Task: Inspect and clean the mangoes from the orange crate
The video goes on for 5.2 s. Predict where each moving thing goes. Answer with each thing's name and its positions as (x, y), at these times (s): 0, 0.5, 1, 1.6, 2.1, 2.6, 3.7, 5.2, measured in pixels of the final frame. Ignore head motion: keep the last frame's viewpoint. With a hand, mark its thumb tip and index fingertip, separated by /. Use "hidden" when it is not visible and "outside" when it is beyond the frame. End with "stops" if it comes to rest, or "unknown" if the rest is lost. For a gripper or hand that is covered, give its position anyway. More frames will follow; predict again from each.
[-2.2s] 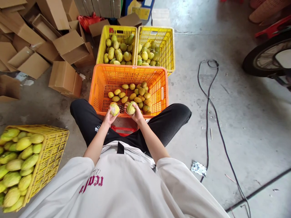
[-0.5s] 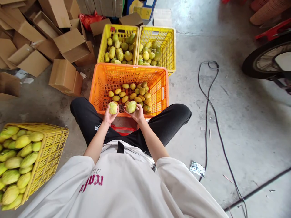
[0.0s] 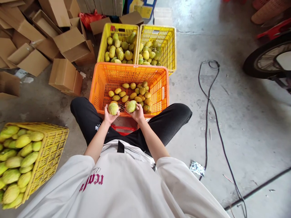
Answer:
left hand: (107, 104)/(117, 104) (110, 104)/(114, 102) (114, 106)/(118, 104) (111, 106)/(117, 105) (112, 105)/(116, 104) (110, 105)/(117, 104) (112, 104)/(117, 104) (109, 104)/(116, 103)

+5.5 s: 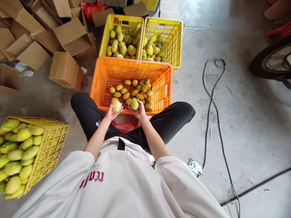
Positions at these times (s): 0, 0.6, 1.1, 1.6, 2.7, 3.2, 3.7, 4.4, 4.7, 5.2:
left hand: (114, 101)/(118, 101) (107, 100)/(112, 99) (109, 100)/(118, 101) (111, 102)/(116, 100) (112, 103)/(116, 99) (113, 100)/(119, 100) (112, 100)/(119, 100) (112, 100)/(117, 99) (115, 100)/(119, 100) (110, 101)/(115, 98)

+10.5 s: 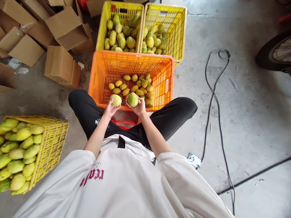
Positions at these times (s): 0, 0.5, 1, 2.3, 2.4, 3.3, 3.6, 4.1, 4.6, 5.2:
left hand: (112, 97)/(115, 97) (110, 98)/(114, 98) (110, 97)/(115, 97) (110, 97)/(116, 95) (108, 98)/(115, 95) (109, 98)/(113, 97) (109, 98)/(114, 95) (108, 96)/(114, 95) (109, 98)/(115, 96) (106, 97)/(112, 95)

